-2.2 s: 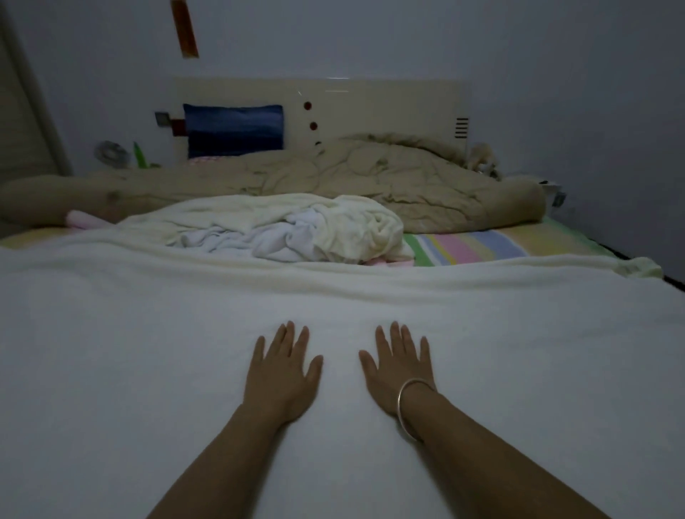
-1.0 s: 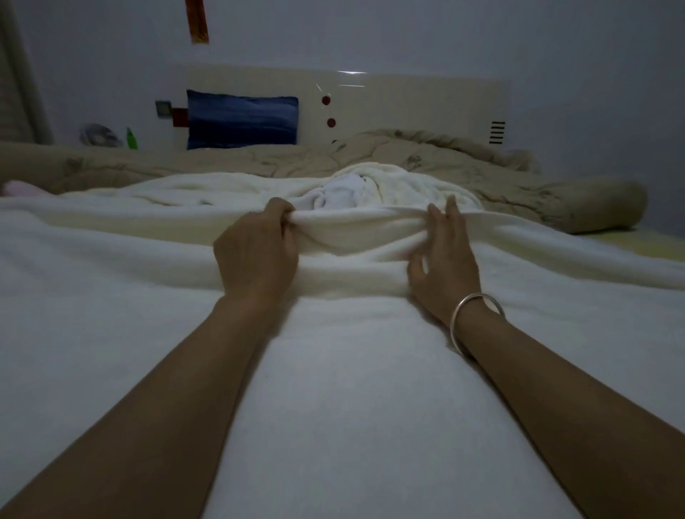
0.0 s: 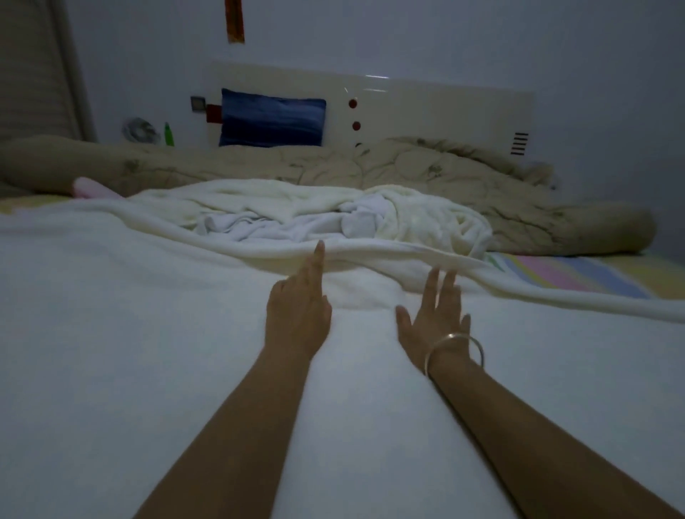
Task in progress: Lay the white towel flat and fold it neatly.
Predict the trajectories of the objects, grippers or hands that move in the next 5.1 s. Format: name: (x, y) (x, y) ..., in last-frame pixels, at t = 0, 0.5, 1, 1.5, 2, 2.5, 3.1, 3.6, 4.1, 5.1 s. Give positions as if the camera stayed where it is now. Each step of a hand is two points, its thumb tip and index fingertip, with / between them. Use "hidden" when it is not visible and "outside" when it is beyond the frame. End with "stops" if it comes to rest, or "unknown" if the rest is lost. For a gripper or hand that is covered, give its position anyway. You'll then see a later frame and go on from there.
white towel: (353, 364) (173, 412) (173, 412) (173, 412) outside hidden hidden hidden hidden hidden
left hand: (325, 295)/(315, 244) (112, 514)/(162, 470) unknown
right hand: (400, 304)/(434, 269) (203, 483)/(269, 406) unknown

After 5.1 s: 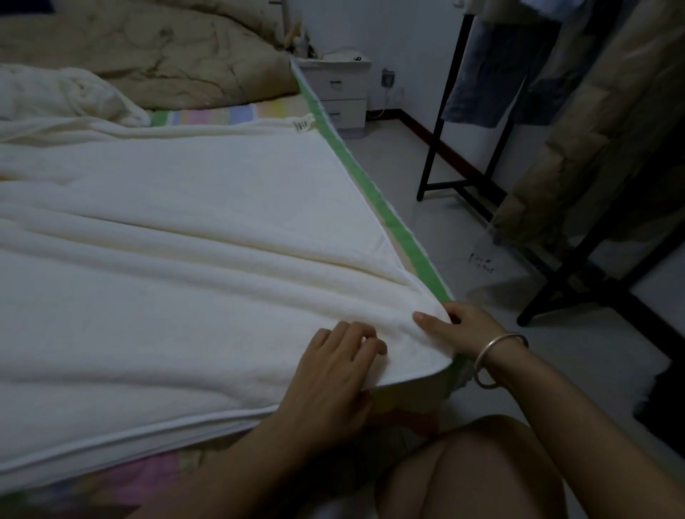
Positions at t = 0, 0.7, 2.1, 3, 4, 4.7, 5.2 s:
white towel: (193, 273) (160, 278) (69, 306) (12, 310) (151, 272) (197, 250) (186, 249)
left hand: (368, 394)/(379, 361) (272, 367)/(289, 357) outside outside (272, 267)/(262, 253) (296, 206)/(302, 203) (275, 211)/(285, 198)
right hand: (411, 312)/(418, 317) (411, 303)/(433, 336) outside outside (401, 294)/(403, 286) (414, 282)/(427, 297) (351, 229)/(348, 234)

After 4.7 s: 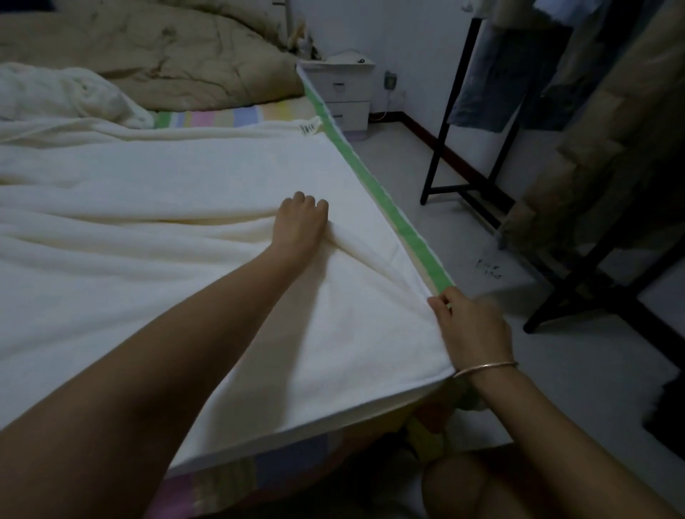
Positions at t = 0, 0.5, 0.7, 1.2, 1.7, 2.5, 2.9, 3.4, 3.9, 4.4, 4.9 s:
white towel: (203, 257) (189, 251) (172, 231) (153, 221) (241, 231) (215, 196) (235, 177) (204, 176) (248, 175) (241, 174) (243, 180)
left hand: (308, 213)/(314, 210) (286, 219)/(296, 205) (232, 215)/(241, 213) (222, 226)/(221, 218) (271, 123)/(276, 115) (234, 176)/(214, 175) (225, 114)/(225, 115) (255, 151)/(248, 147) (231, 125)/(229, 130) (241, 129)/(228, 125) (213, 131)/(210, 132)
right hand: (432, 295)/(444, 309) (366, 238)/(362, 243) (306, 209)/(314, 226) (252, 226)/(273, 225) (330, 165)/(335, 165) (268, 145)/(271, 161) (265, 149)/(283, 150) (292, 126)/(311, 140) (292, 128)/(290, 128) (321, 122)/(319, 123) (299, 122)/(310, 125)

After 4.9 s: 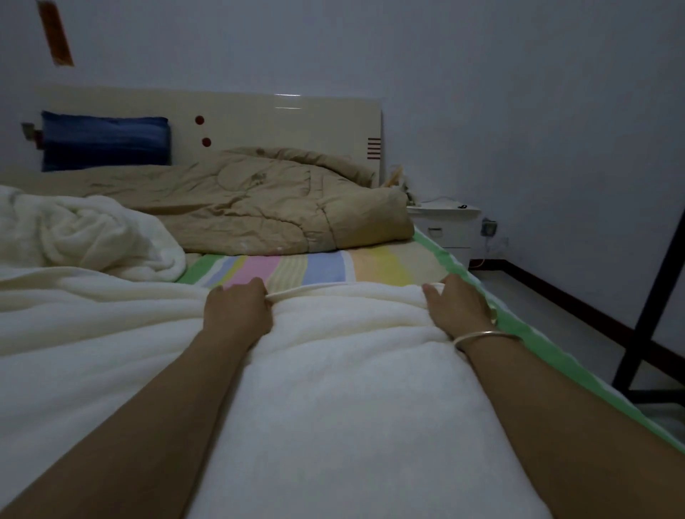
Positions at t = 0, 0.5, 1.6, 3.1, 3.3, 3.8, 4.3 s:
white towel: (300, 391) (287, 382) (301, 375) hidden hidden hidden hidden
left hand: (264, 293)/(259, 292) (261, 292)/(261, 290) (280, 286)/(277, 271) unknown
right hand: (425, 283)/(442, 289) (433, 272)/(442, 269) (420, 276)/(448, 277) unknown

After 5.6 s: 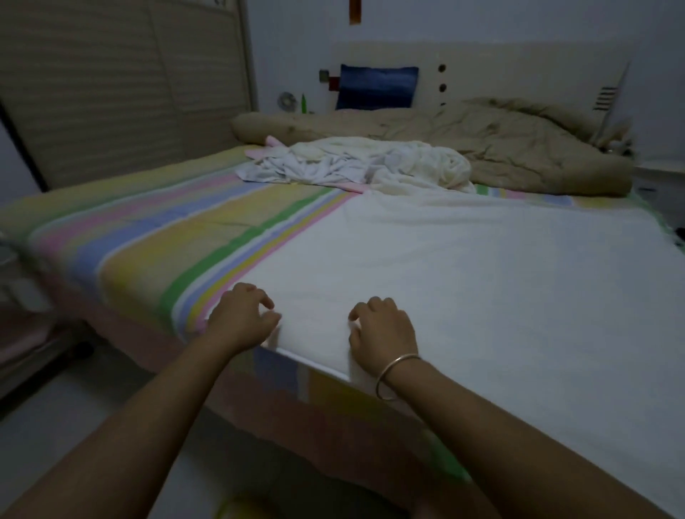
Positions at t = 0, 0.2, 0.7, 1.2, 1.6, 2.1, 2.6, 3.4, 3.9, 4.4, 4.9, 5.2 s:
white towel: (471, 294) (471, 294) (471, 294) (471, 294) (419, 214) (406, 217) (409, 208) (399, 218) stops
left hand: (278, 313)/(272, 308) (286, 282)/(278, 279) (343, 234)/(342, 230) (374, 204)/(375, 200) (377, 205)/(378, 202) (377, 199)/(376, 195) (376, 203)/(375, 189) (373, 196)/(369, 191) (365, 196)/(369, 191) stops
right hand: (354, 322)/(351, 310) (362, 287)/(361, 276) (371, 226)/(375, 214) (398, 194)/(401, 189) (376, 176)/(389, 183) (370, 184)/(381, 183) (384, 157)/(388, 156) (376, 167)/(374, 157) (388, 141)/(388, 138) (382, 142)/(389, 146) (388, 144)/(392, 145) (389, 153)/(389, 146)

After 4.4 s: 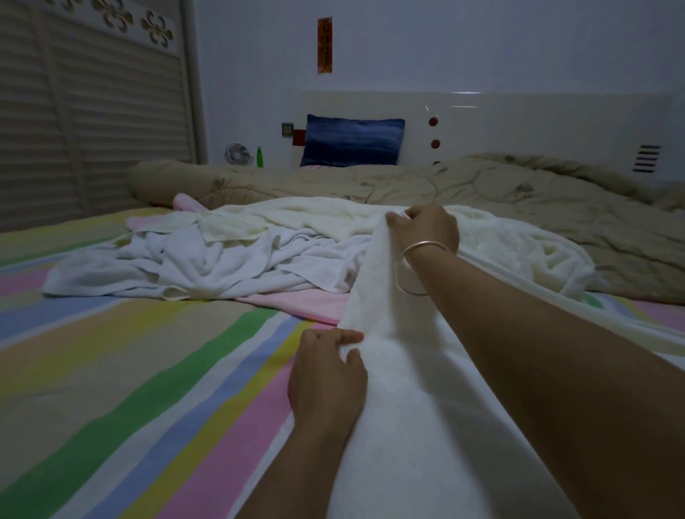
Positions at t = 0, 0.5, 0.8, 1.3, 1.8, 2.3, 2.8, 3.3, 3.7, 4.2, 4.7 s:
white towel: (439, 385) (446, 387) (449, 390) (450, 382) (611, 484) outside outside outside outside outside outside
left hand: (354, 343)/(363, 329) (353, 343)/(365, 328) (349, 340)/(357, 322) (351, 340)/(348, 320) (290, 364)/(320, 365) (331, 502)/outside (330, 502)/outside outside outside outside outside
right hand: (388, 207)/(402, 215) (403, 211)/(408, 213) (405, 231)/(401, 214) (392, 220)/(393, 203) (373, 377)/(341, 350) outside outside outside outside outside outside

